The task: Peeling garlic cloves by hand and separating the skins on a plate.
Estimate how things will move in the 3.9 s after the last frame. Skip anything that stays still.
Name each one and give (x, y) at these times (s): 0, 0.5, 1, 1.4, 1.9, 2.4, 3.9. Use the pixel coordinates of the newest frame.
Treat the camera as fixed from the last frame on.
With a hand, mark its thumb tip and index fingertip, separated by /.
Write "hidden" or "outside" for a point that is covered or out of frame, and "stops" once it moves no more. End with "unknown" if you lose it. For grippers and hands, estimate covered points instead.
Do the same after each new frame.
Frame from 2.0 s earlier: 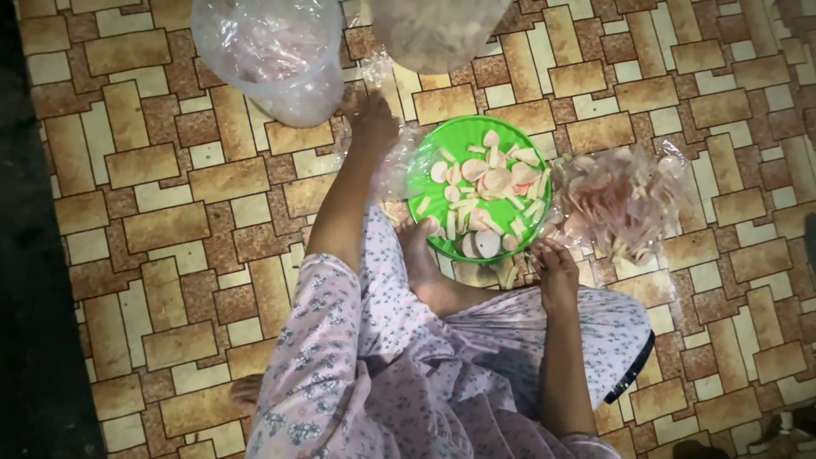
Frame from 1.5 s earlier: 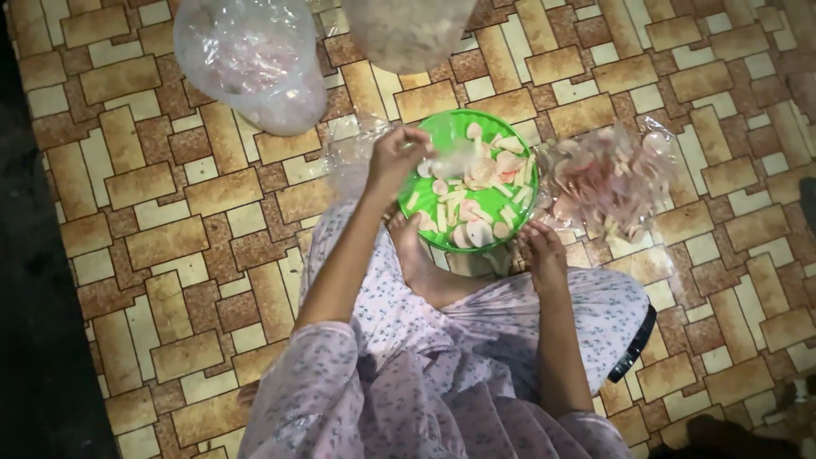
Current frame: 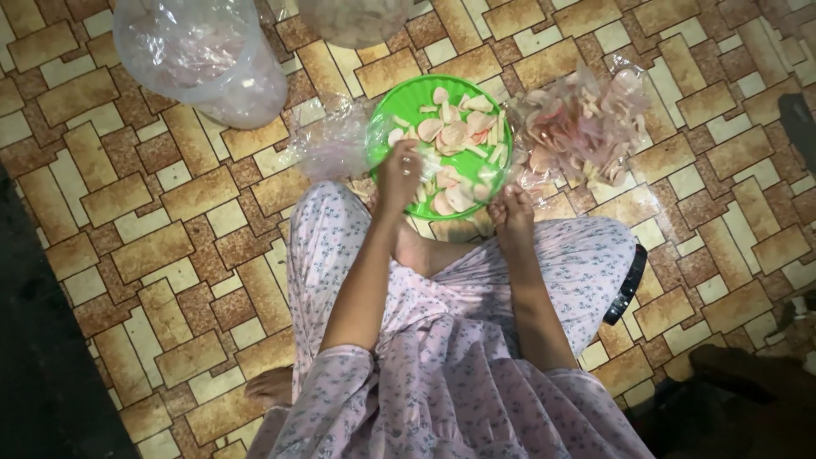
small clear plastic bag: (431, 170) (458, 190) (462, 194) (461, 192) (461, 195) (469, 201) (459, 197)
left hand: (418, 165)/(412, 142) (447, 188)/(425, 154) (450, 190)/(451, 171) (445, 189)/(447, 172) (450, 188)/(451, 179) (472, 201)/(468, 200) (450, 195)/(459, 181)
right hand: (508, 187)/(507, 188) (497, 191)/(496, 190) (489, 193)/(487, 190) (489, 193)/(489, 188) (478, 199)/(477, 194) (466, 204)/(469, 196) (474, 207)/(472, 199)

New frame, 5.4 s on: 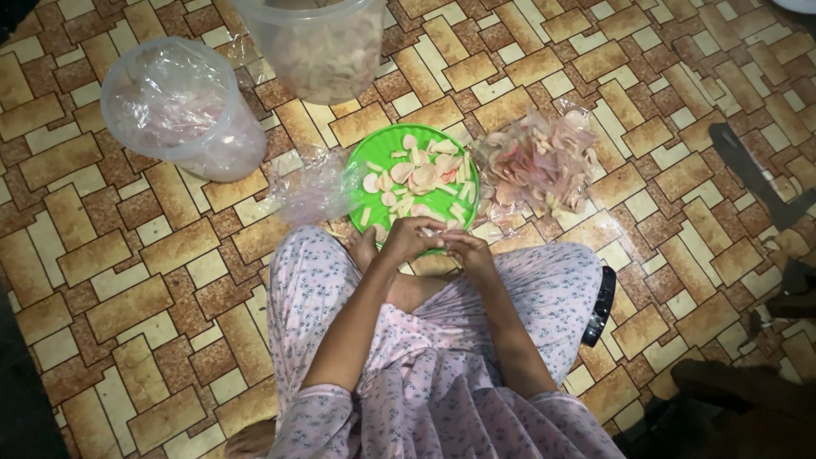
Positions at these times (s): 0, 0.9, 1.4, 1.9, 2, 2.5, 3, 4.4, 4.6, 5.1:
small clear plastic bag: (435, 235) (420, 214) (421, 221) (428, 227) (428, 228) (437, 234) (438, 235) stops
left hand: (444, 245)/(445, 224) (412, 207)/(411, 196) (412, 212)/(413, 200) (422, 220)/(424, 207) (423, 220)/(426, 209) (432, 232)/(435, 220) (439, 237)/(444, 225) stops
right hand: (446, 245)/(442, 234) (466, 217)/(468, 210) (436, 222)/(438, 212) (447, 227)/(452, 219) (445, 230)/(450, 221) (445, 236)/(447, 225) (444, 234)/(445, 225) (454, 227)/(460, 224) (457, 228)/(462, 225) (449, 232)/(460, 222)

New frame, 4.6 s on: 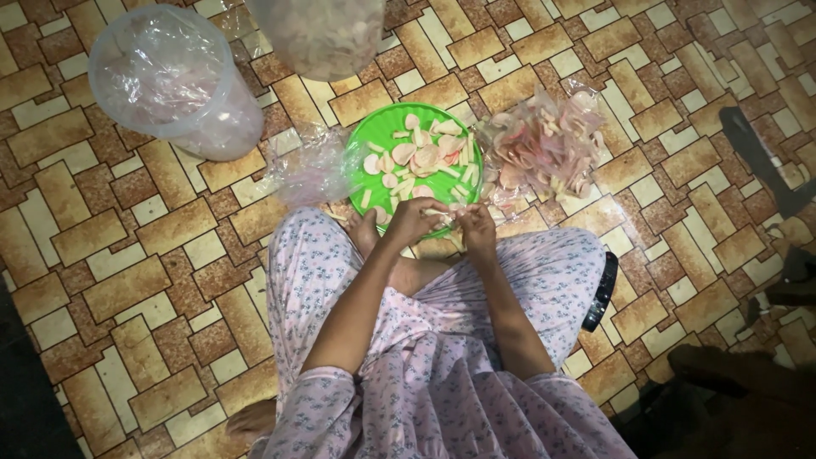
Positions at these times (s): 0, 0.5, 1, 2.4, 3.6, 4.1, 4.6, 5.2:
small clear plastic bag: (445, 218) (446, 217) (439, 208) (425, 194) (433, 209) (439, 211) (443, 215) (444, 217)
pale stick-shaped food pieces: (436, 213) (433, 211) (422, 203) (412, 190) (419, 201) (428, 209) (431, 211) hidden
pale stick-shaped food pieces: hidden hidden hidden (459, 195) (453, 202) (446, 208) stops
left hand: (444, 218)/(450, 208) (442, 216)/(447, 206) (433, 204)/(436, 195) (419, 192)/(423, 180) (426, 206)/(431, 193) (435, 216)/(437, 177) (446, 219)/(454, 190) (440, 215)/(452, 192)
right hand: (459, 210)/(465, 207) (452, 214)/(463, 204) (454, 208)/(464, 188) (464, 208)/(466, 197) (458, 209)/(459, 199) (454, 211)/(454, 202) (458, 211)/(460, 206) (464, 207)/(467, 203)

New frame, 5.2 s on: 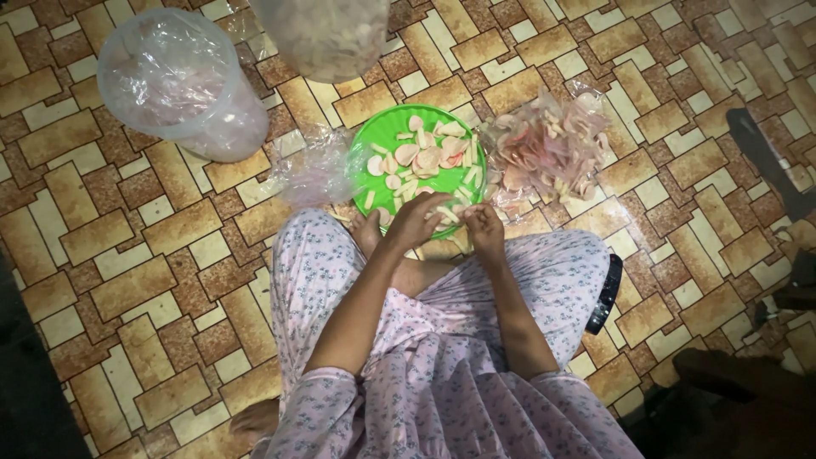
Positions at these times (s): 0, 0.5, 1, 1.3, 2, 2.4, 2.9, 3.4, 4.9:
small clear plastic bag: (447, 219) (446, 220) (447, 219) (447, 219) (445, 218) (446, 219) (444, 214) (424, 189) (435, 204)
pale stick-shaped food pieces: (447, 213) (444, 216) (440, 217) (441, 217) (439, 217) (439, 217) (438, 210) (416, 191) (425, 202)
left hand: (443, 217)/(455, 194) (445, 221)/(453, 210) (446, 225)/(453, 211) (447, 224)/(454, 211) (447, 224)/(453, 209) (446, 226)/(452, 211) (442, 218)/(448, 204) (422, 196)/(424, 181) (430, 208)/(434, 189)
right hand: (467, 209)/(470, 205) (463, 210)/(469, 203) (456, 216)/(471, 200) (456, 216)/(471, 200) (454, 219)/(468, 202) (455, 217)/(470, 200) (466, 210)/(477, 198) (479, 190)/(481, 181) (469, 209)/(474, 199)

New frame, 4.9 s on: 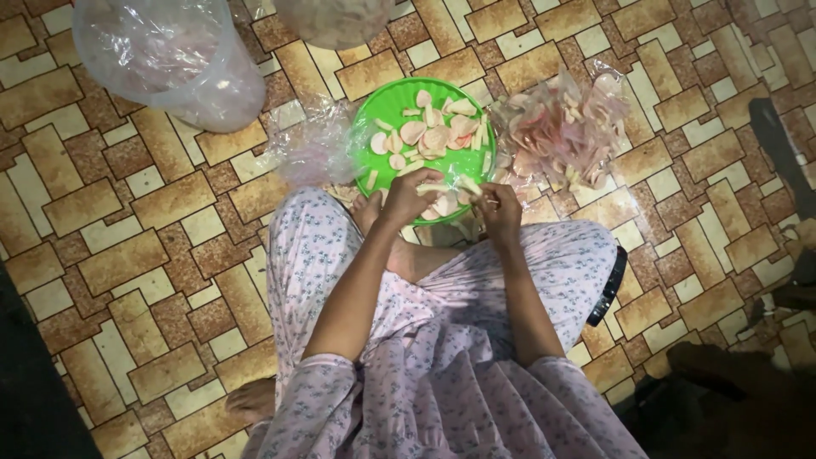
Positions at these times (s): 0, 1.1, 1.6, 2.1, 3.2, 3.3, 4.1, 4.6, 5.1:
small clear plastic bag: (442, 190) (452, 201) (452, 203) (454, 207) (452, 205) (453, 205) (453, 206) (449, 210) (446, 212)
pale stick-shaped food pieces: (469, 186) (462, 197) (459, 197) (458, 203) hidden hidden hidden hidden hidden
left hand: (437, 193)/(442, 174) (447, 202)/(444, 189) (445, 199)/(447, 190) (450, 206)/(452, 194) (454, 214)/(457, 195) (454, 213)/(456, 193) (459, 214)/(459, 195) (458, 201)/(456, 196) (451, 200)/(451, 197)
right hand: (477, 196)/(483, 185) (463, 206)/(471, 193) (463, 208)/(468, 195) (460, 211)/(465, 195) (455, 213)/(467, 190) (458, 211)/(468, 190) (458, 207)/(459, 201) (453, 211)/(455, 206) (449, 218)/(450, 210)

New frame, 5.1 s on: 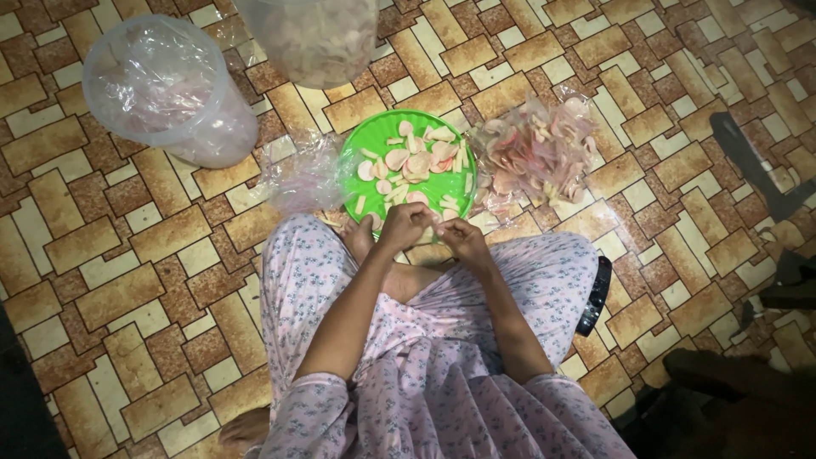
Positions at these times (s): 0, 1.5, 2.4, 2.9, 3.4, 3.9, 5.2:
small clear plastic bag: (431, 229) (491, 205) (519, 185) hidden hidden hidden hidden
small clear plastic bag: hidden hidden hidden hidden hidden (309, 156) (450, 220)
left hand: (435, 218)/(435, 216) (414, 199)/(419, 200) (366, 177)/(370, 171) (298, 182)/(283, 172) (349, 189)/(342, 186) (333, 180)/(325, 176) (445, 217)/(444, 206)
right hand: (434, 235)/(434, 227) (505, 216)/(509, 214) (510, 197)/(514, 190) (467, 213)/(467, 207) (467, 214)/(468, 209) (468, 214)/(468, 210) (458, 223)/(458, 222)

